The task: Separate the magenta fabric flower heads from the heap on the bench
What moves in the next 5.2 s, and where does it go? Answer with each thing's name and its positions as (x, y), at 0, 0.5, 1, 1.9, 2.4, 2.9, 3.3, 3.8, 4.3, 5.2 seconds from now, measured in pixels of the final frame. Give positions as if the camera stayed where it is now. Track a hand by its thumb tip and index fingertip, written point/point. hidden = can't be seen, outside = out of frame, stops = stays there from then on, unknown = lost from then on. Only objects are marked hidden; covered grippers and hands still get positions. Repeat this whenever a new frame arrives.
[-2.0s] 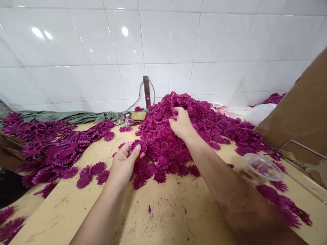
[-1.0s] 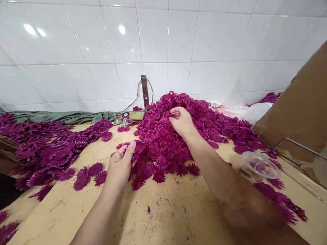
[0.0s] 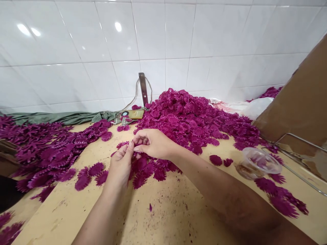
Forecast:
left hand: (139, 142)/(137, 151) (141, 144)/(137, 146) (137, 142)/(138, 151) (137, 141)/(138, 149) (146, 145)/(141, 148) (138, 142)/(140, 146) (141, 144)/(140, 146) (133, 140)/(136, 148) (142, 144)/(137, 150) (145, 144)/(141, 154)
right hand: (134, 149)/(132, 148) (165, 119)/(161, 117) (135, 145)/(134, 146) (139, 144)/(138, 147) (164, 122)/(165, 116) (135, 150)/(139, 150) (175, 118)/(175, 114) (134, 153)/(137, 154) (177, 117)/(175, 115) (167, 120)/(165, 120)

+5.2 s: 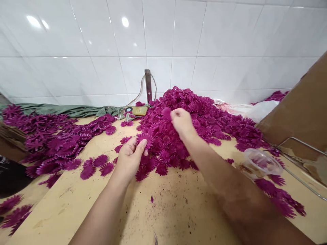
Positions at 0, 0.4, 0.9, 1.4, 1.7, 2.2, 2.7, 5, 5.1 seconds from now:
left hand: (150, 138)/(145, 148) (148, 138)/(141, 149) (147, 136)/(142, 148) (143, 146)/(140, 138) (149, 140)/(142, 149) (148, 138)/(143, 150) (143, 137)/(137, 149) (149, 150)/(146, 140) (151, 150)/(147, 139)
right hand: (172, 117)/(170, 117) (147, 130)/(146, 127) (143, 137)/(143, 136) (154, 127)/(153, 127) (145, 138)/(144, 137) (152, 128)/(153, 129) (159, 126)/(157, 124) unknown

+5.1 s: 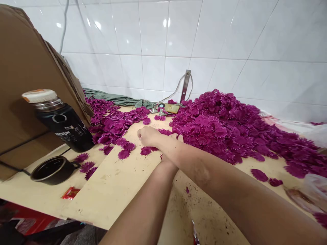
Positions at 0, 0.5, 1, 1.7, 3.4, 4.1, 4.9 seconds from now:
magenta fabric flower head: (129, 146) (140, 139) hidden hidden hidden hidden hidden
small bunch of magenta fabric flower heads: hidden hidden hidden hidden (169, 135) (199, 146) (194, 148)
right hand: (141, 143)/(138, 140) (143, 141)/(140, 138) (90, 176)/(78, 174) (117, 168)/(113, 161) (163, 138)/(159, 140) (195, 132)/(192, 145) (313, 198)/(301, 178)

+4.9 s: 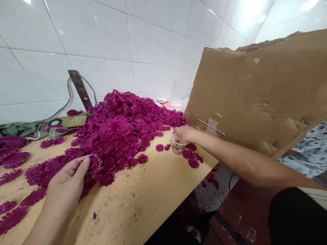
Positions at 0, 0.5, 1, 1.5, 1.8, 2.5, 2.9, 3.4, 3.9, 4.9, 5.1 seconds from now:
small bunch of magenta fabric flower heads: (93, 163) (94, 166) (90, 166) (91, 161) (83, 158) (79, 160) (80, 161) (77, 160) (81, 156) (78, 162) (74, 154)
left hand: (94, 157)/(93, 157) (96, 157)/(96, 161) (90, 156)/(96, 159) (97, 160)/(94, 158) (91, 156)/(86, 160) (85, 156)/(79, 168) (79, 156)/(82, 163) (78, 157)/(73, 167) (79, 154)/(79, 162) (77, 156)/(78, 165) (78, 154)/(74, 164)
right hand: (181, 145)/(177, 136) (178, 134)/(177, 131) (93, 160)/(94, 160) (93, 161)/(92, 157) (93, 139)/(92, 143) (74, 171)/(75, 157) (80, 154)/(84, 154) (103, 116)/(103, 112) (80, 159)/(78, 149) (77, 154)/(74, 157) (91, 125)/(90, 128)

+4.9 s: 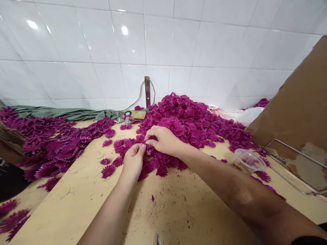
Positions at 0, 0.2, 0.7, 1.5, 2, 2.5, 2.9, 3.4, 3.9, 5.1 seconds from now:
small bunch of magenta fabric flower heads: (147, 147) (147, 140) (146, 142) (152, 150) (154, 155) (157, 155) (160, 155) (157, 152) (152, 146) (151, 145)
left hand: (149, 143)/(147, 150) (150, 141)/(146, 148) (148, 140)/(145, 148) (151, 143)/(153, 148) (154, 150)/(153, 150) unknown
right hand: (147, 141)/(145, 142) (156, 120)/(155, 122) (147, 141)/(146, 141) (185, 122)/(192, 131) (246, 160)/(242, 158) (249, 154)/(245, 156) (208, 132)/(209, 137) (154, 142)/(158, 148) (168, 111)/(169, 109) (152, 125)/(152, 130)

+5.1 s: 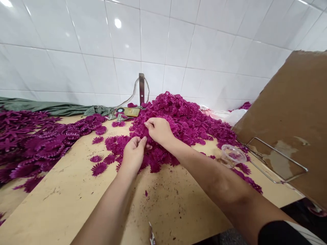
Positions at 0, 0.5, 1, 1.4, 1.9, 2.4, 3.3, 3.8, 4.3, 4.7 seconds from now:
small bunch of magenta fabric flower heads: (146, 142) (146, 142) (146, 139) (138, 139) (153, 135) (141, 135) (159, 156) (156, 149) (154, 144) (167, 160)
left hand: (149, 138)/(144, 146) (150, 138)/(141, 146) (149, 140)/(143, 147) (142, 137)/(134, 143) (152, 134)/(145, 137) (144, 134)/(140, 133) (166, 149)/(159, 156) (163, 148)/(157, 156) (163, 134)/(158, 146) (170, 152)/(158, 160)
right hand: (147, 122)/(146, 128) (139, 133)/(144, 137) unknown

